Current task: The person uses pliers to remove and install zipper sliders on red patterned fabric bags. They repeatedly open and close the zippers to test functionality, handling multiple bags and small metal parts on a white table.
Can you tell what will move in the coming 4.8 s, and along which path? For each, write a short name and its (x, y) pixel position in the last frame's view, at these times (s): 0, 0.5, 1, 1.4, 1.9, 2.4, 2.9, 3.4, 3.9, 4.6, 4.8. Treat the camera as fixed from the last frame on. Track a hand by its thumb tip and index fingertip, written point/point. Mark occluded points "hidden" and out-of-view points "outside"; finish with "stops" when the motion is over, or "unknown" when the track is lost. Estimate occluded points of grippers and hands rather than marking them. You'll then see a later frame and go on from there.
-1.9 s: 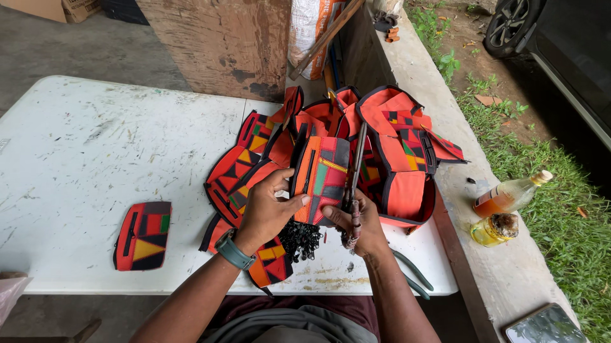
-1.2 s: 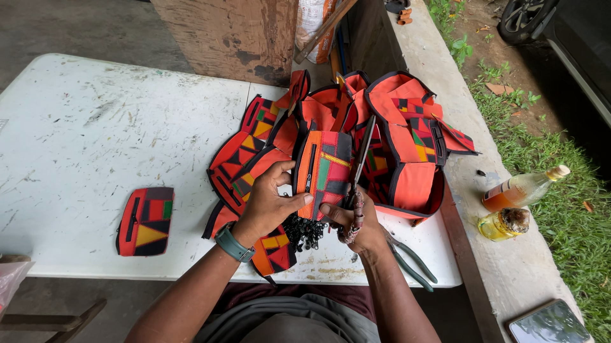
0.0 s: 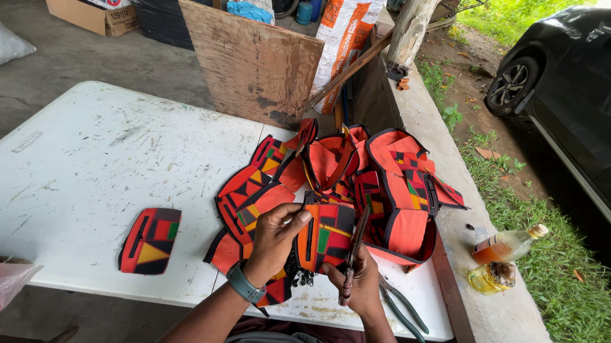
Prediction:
red patchwork zipper pouch: (326, 236) (322, 276) (344, 289) (334, 280) outside (237, 342) outside (278, 320) (292, 330) (295, 335) (296, 336)
large scissors with wrapped handles: (352, 257) (377, 300) (393, 321) (401, 291) (389, 279) (376, 271) stops
small black zipper slider: hidden hidden hidden hidden hidden hidden hidden hidden (324, 277) (322, 287) (324, 289)
left hand: (308, 214)/(310, 209) (356, 250)/(364, 241) (389, 269)/(397, 263) (362, 267)/(357, 255) (270, 318)/(288, 305) (236, 296)/(241, 294) (260, 336)/(265, 325) (289, 312)/(279, 310) (311, 300)/(311, 300) (320, 289)/(317, 289) (321, 290)/(317, 290)
right hand: (325, 269)/(336, 247) (361, 304)/(364, 291) (379, 316)/(374, 319) (396, 295)/(406, 299) (394, 287)/(398, 271) (279, 315)/(271, 295) (313, 284)/(322, 284) (325, 271)/(329, 272) (330, 283)/(331, 274) (327, 292)/(324, 282) (328, 296)/(324, 286)

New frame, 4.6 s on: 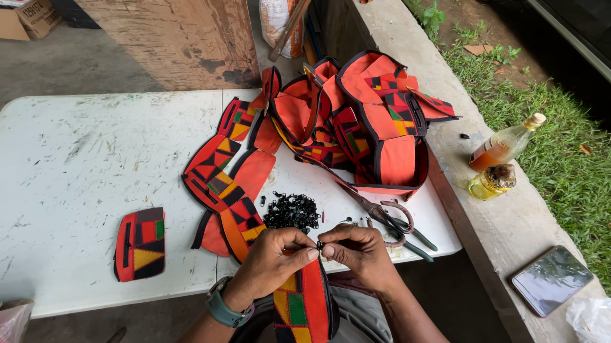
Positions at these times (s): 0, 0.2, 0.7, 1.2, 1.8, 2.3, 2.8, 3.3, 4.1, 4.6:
red patchwork zipper pouch: (302, 300) (303, 301) (305, 301) (279, 259) (317, 295) (319, 299) (319, 300) (316, 301) (324, 307) (320, 313)
small black zipper slider: (321, 247) (322, 249) (322, 252) (318, 248) (314, 243) (322, 250) (327, 252) (329, 255) (328, 262) (327, 278)
left hand: (316, 251)/(315, 251) (318, 252)/(316, 252) (318, 254)/(317, 255) (220, 206)/(223, 194) (307, 244)/(314, 246) (316, 252)/(321, 253) (318, 255)/(324, 256) (319, 258)/(322, 258) (318, 263)/(322, 261) (319, 269)/(322, 267)
right hand: (327, 251)/(322, 241) (328, 255)/(322, 245) (327, 257)/(322, 250) (354, 279)/(338, 271) (339, 253)/(338, 247) (331, 264)/(324, 236) (331, 269)/(320, 235) (340, 264)/(333, 242) (338, 266)/(330, 250) (336, 276)/(334, 271)

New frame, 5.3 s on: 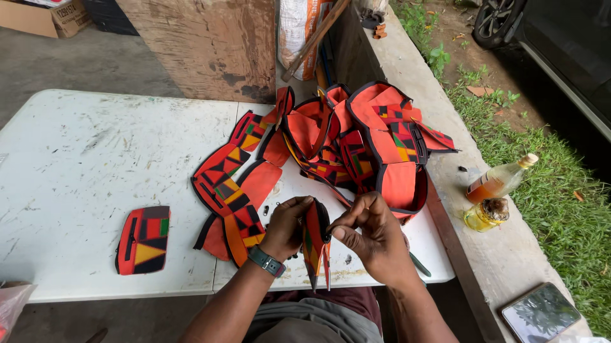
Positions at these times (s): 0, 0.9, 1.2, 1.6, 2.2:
red patchwork zipper pouch: (316, 243) (313, 216) (310, 220) (298, 248) (304, 276)
small black zipper slider: (327, 233) (322, 254) (319, 260) hidden hidden
left hand: (307, 199)/(313, 201) (302, 170)/(305, 171) (299, 176)/(305, 176) (295, 207)/(299, 209) (311, 231)/(311, 234)
right hand: (337, 231)/(350, 217) (330, 255)/(342, 243) (325, 262)/(332, 255) (314, 300)/(315, 295) (317, 287)/(319, 279)

